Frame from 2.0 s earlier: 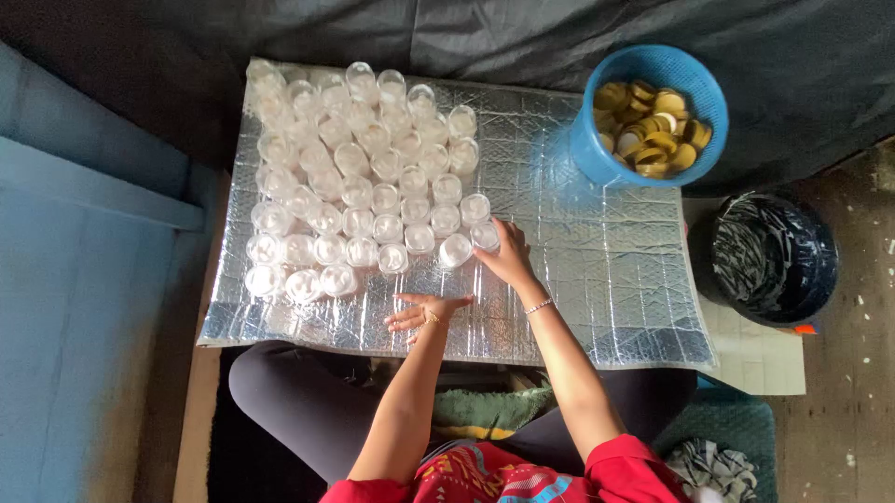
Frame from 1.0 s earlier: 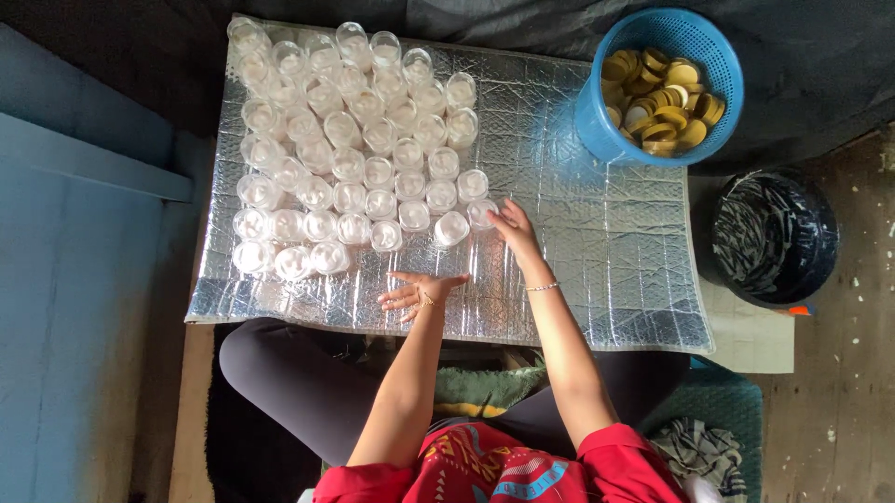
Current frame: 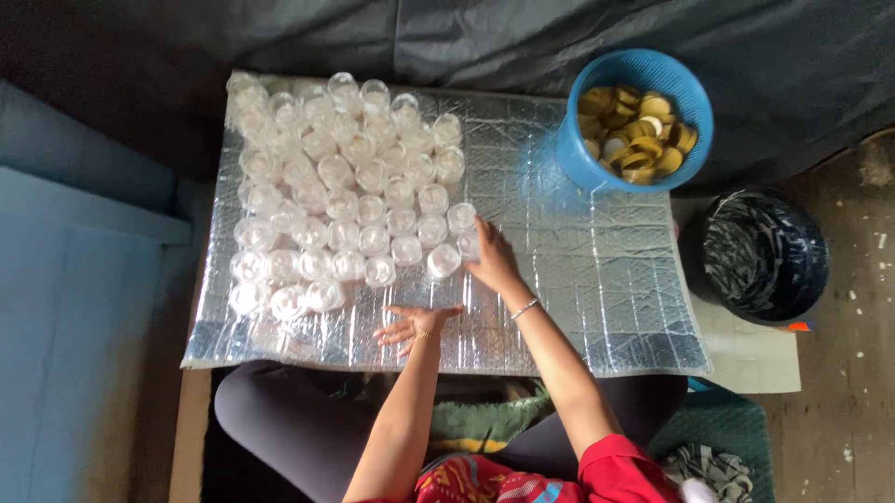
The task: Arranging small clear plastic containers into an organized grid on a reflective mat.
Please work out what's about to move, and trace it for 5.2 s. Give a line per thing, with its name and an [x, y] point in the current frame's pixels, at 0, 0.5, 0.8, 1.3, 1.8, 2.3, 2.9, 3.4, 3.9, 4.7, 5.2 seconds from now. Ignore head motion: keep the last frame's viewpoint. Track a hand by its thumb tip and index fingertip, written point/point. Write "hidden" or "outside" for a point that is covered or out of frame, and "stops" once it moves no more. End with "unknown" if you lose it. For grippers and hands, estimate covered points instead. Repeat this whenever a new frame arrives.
small clear plastic container: [470, 246] [506, 190] [521, 147] [517, 119] stops
small clear plastic container: [461, 218] [461, 218] [461, 218] [461, 218] [461, 218] [461, 218] [466, 210] [520, 158] [522, 145] stops
small clear plastic container: [449, 163] [449, 163] [449, 163] [449, 163] [449, 163] [449, 163] [449, 163] [449, 163] [449, 163] [444, 160] [502, 188]
right hand: [468, 264]/[473, 215] [497, 203]/[526, 163] [506, 152]/[539, 132] [506, 119]/[536, 102] [506, 122]/[535, 101] [474, 225]/[475, 186] [455, 222]/[470, 193] [507, 163]/[532, 140] [513, 154]/[538, 127] [435, 172]/[458, 124] [491, 196]/[525, 152]

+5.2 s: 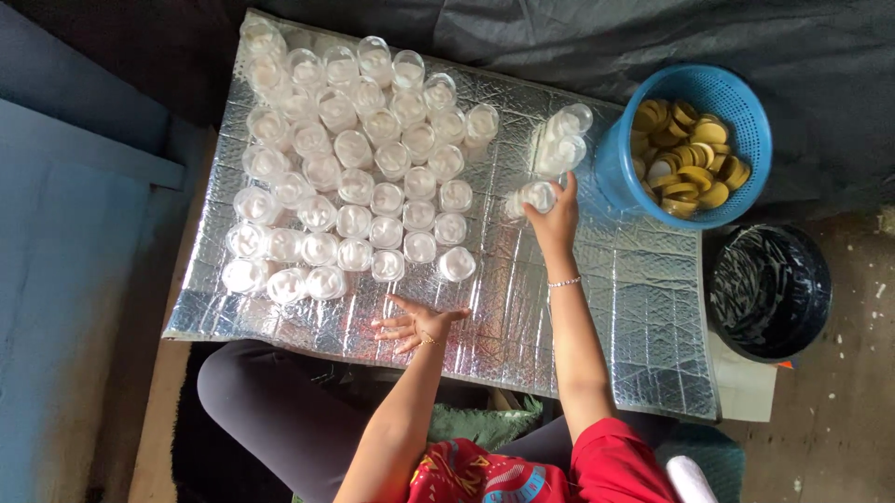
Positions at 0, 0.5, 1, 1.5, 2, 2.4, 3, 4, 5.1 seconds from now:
small clear plastic container: [534, 198] [530, 200] [550, 192] [557, 187] stops
small clear plastic container: [456, 264] [456, 264] [456, 264] [456, 264] [461, 268] [532, 242] [553, 218] stops
small clear plastic container: [450, 229] [450, 229] [450, 229] [450, 229] [450, 229] [450, 229] [450, 229] [453, 234] [540, 246]
right hand: [522, 208]/[569, 168] [520, 212]/[550, 176] [536, 204]/[588, 171] [538, 198]/[595, 166] [455, 288]/[472, 262] [517, 250]/[546, 240] [539, 221]/[570, 217] [452, 259]/[460, 222] [542, 263]/[550, 233]

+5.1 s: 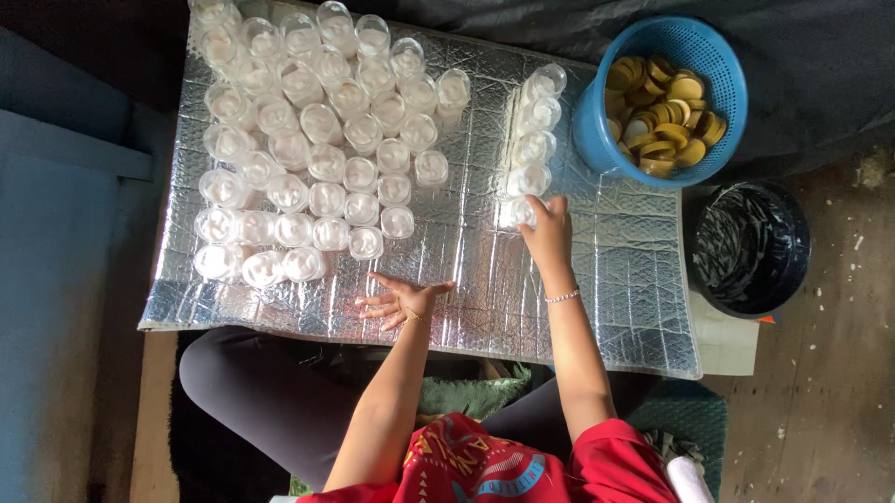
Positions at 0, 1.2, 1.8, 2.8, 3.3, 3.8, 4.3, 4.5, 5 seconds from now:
small clear plastic container: [431, 168] [436, 181] [520, 247] stops
small clear plastic container: [397, 222] [397, 222] [397, 222] [397, 222] [413, 242] [510, 286] [522, 272] stops
right hand: [520, 229]/[527, 197] [429, 198]/[445, 171] [514, 263]/[536, 237] [428, 253]/[442, 222] [412, 263]/[424, 233] [508, 304]/[528, 277] [515, 290]/[538, 259] stops

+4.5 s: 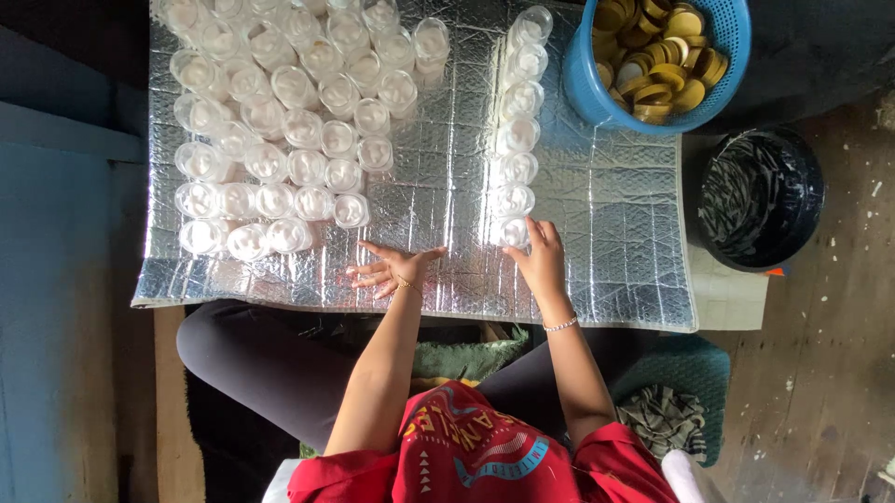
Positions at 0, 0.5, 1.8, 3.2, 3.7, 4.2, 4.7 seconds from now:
small clear plastic container: [375, 154] [375, 154] [375, 154] [423, 227] [496, 281] [514, 259] [512, 268]
left hand: [449, 259]/[360, 247] [442, 245]/[360, 251] [411, 216]/[363, 272] [443, 256]/[361, 242] [415, 312]/[392, 262] [408, 315]/[393, 268] [415, 274]/[364, 260]
right hand: [506, 252]/[527, 219] [502, 254]/[529, 216] [581, 65]/[567, 57] [415, 242]/[432, 212] [491, 292]/[512, 265] [507, 271]/[526, 245] [499, 278]/[536, 246]

